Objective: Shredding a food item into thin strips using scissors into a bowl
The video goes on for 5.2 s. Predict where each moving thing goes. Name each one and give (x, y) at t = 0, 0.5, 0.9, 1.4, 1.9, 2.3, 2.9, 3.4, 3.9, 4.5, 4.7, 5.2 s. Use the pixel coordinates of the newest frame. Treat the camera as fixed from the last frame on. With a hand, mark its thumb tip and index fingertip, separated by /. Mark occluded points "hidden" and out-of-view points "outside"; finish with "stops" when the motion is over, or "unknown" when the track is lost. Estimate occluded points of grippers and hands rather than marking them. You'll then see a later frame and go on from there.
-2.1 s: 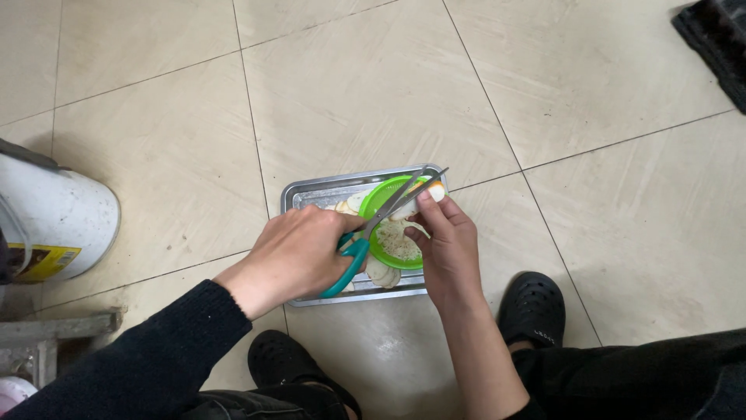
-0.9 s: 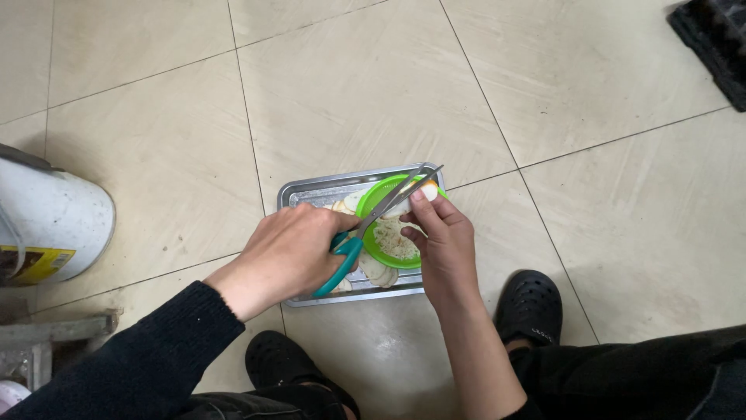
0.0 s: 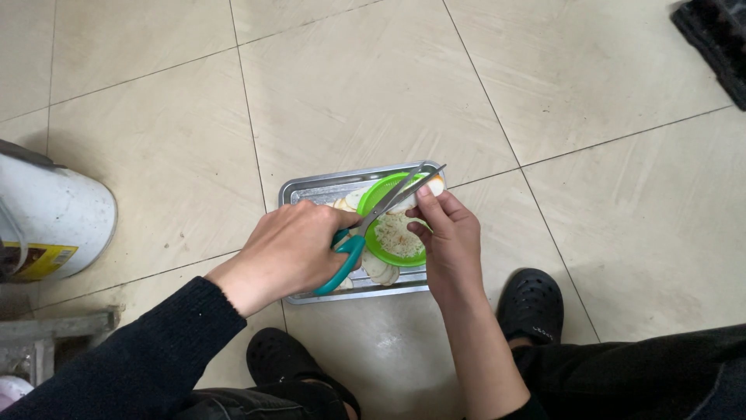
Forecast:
teal-handled scissors: (369, 219) (368, 222) (362, 220) (364, 222) (358, 218) (361, 221) (362, 224) (356, 223) (359, 224) (358, 227) (358, 227) (352, 222)
left hand: (353, 257)/(353, 230) (351, 258)/(353, 233) (352, 259)/(350, 231) (350, 261)/(350, 233) (346, 258)/(348, 231) (345, 263)/(342, 235) (347, 262)/(352, 233) (340, 262)/(339, 239) (348, 266)/(343, 247) (347, 264)/(347, 241) (343, 263)/(348, 246) (337, 265)/(338, 241)

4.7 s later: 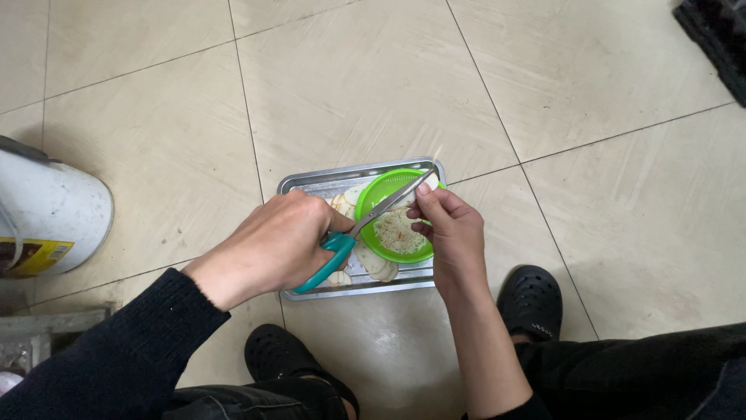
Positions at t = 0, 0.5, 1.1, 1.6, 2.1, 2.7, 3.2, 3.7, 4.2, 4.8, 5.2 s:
left hand: (345, 259)/(350, 242) (338, 260)/(340, 237) (349, 258)/(343, 239) (340, 260)/(346, 235) (341, 261)/(351, 236) (345, 256)/(353, 241) (341, 256)/(337, 240) (344, 258)/(339, 234) (343, 259)/(339, 242) (335, 259)/(344, 246) (336, 258)/(339, 257)
right hand: (419, 187)/(415, 200) (427, 185)/(422, 197) (428, 184)/(422, 194) (428, 183)/(421, 195) (421, 185)/(415, 197) (418, 187)/(415, 197) (433, 180)/(425, 189) (434, 178)/(425, 188) (435, 177)/(427, 190) (433, 177)/(427, 189) (428, 179)/(422, 191)

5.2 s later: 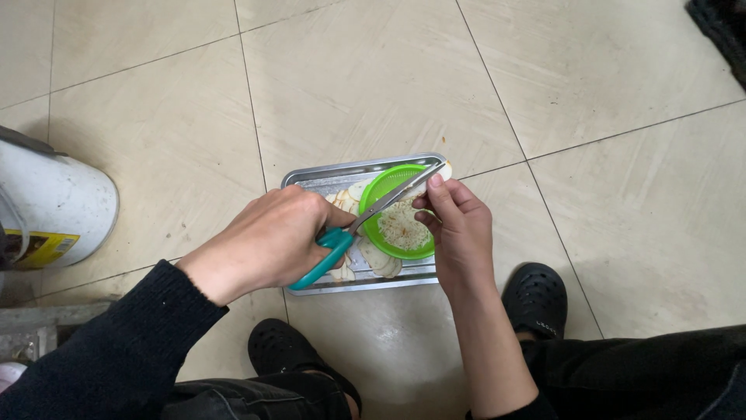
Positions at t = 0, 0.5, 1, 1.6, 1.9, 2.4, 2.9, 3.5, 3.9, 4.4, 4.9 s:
left hand: (338, 256)/(340, 255) (343, 253)/(349, 246) (343, 253)/(349, 245) (339, 250)/(333, 247) (349, 256)/(341, 242) (350, 257)/(348, 246) (343, 257)/(344, 251) (345, 257)/(352, 237) (353, 254)/(358, 231) (352, 253)/(352, 244) (352, 250)/(352, 243)
right hand: (431, 176)/(425, 189) (421, 180)/(417, 191) (417, 185)/(414, 192) (436, 180)/(430, 187) (440, 174)/(434, 185) (441, 173)/(435, 184) (440, 173)/(433, 184) (435, 175)/(430, 187) (427, 178)/(422, 188) (423, 182)/(419, 189) (419, 186)/(415, 189)

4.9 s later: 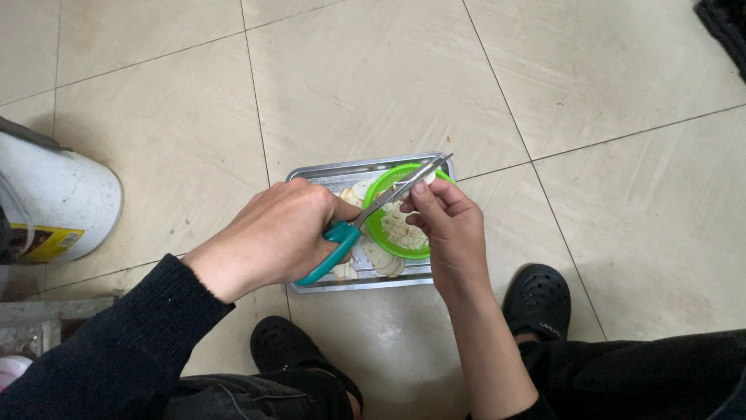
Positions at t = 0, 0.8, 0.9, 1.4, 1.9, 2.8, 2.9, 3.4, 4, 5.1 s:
white food slice with orange rind: (415, 184) (435, 177) (436, 178) (441, 177) (438, 175) (431, 178) (430, 178) (425, 181) (421, 183) (446, 175)
left hand: (347, 250)/(348, 243) (346, 254)/(338, 244) (352, 260)/(338, 250) (354, 258)/(343, 252) (348, 258)/(340, 259) (360, 256)/(356, 244) (361, 256)/(357, 244) (360, 253)/(352, 248) (359, 250)/(356, 242) (363, 257)/(354, 241)
right hand: (415, 186)/(412, 189) (447, 173)/(438, 181) (446, 173)/(438, 183) (449, 172)/(442, 181) (446, 170)/(438, 181) (436, 173)/(431, 182) (435, 173)/(429, 183) (426, 181)/(423, 189) (422, 184)/(419, 187) (457, 171)/(448, 179)

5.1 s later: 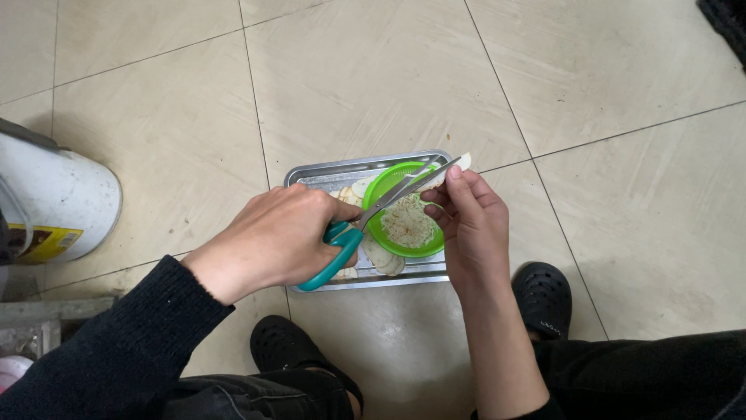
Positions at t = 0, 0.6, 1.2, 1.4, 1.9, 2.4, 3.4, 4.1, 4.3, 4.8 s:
white food slice with orange rind: (444, 174) (448, 176) (449, 173) (447, 174) (445, 174) (441, 173) (437, 174) (434, 174) (426, 178) (421, 178)
left hand: (360, 255)/(351, 238) (362, 256)/(354, 237) (362, 256)/(355, 233) (361, 255)/(356, 234) (352, 255)/(346, 253) (356, 254)/(347, 255) (366, 249)/(356, 231) (363, 250)/(352, 247) (364, 251)/(345, 256) (355, 252)/(340, 258)
right hand: (456, 170)/(446, 178) (459, 169)/(451, 179) (460, 167)/(452, 178) (457, 167)/(449, 177) (454, 168)/(446, 177) (446, 167)/(440, 176) (441, 169)/(437, 177) (436, 169)/(430, 177) (427, 174)/(423, 181) (422, 177)/(422, 184)

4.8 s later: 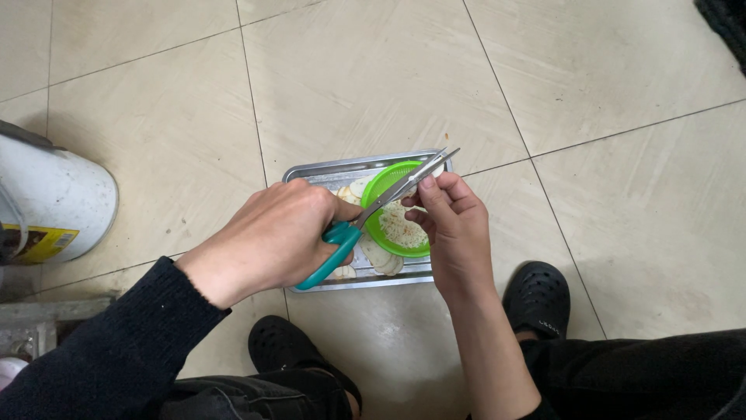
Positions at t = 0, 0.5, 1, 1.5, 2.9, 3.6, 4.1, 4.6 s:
teal-handled scissors: (367, 212) (372, 211) (369, 211) (362, 205) (374, 199) (357, 215) (358, 203) (370, 207)
white food slice with orange rind: (422, 180) (421, 184) (423, 180) (434, 176) (419, 202) (437, 185) (441, 192) (430, 199)
left hand: (353, 251)/(337, 256) (356, 250)/(342, 251) (356, 247)/(356, 231) (342, 246)/(346, 221) (327, 227)/(357, 179) (324, 250)/(333, 242) (340, 243)/(339, 235) (353, 247)/(347, 235)
right hand: (422, 178)/(422, 185) (421, 182)/(421, 188) (428, 179)/(426, 188) (438, 177)/(438, 177) (423, 194)/(424, 194) (436, 193)/(443, 169) (444, 180)/(438, 181) (430, 182)/(427, 188)

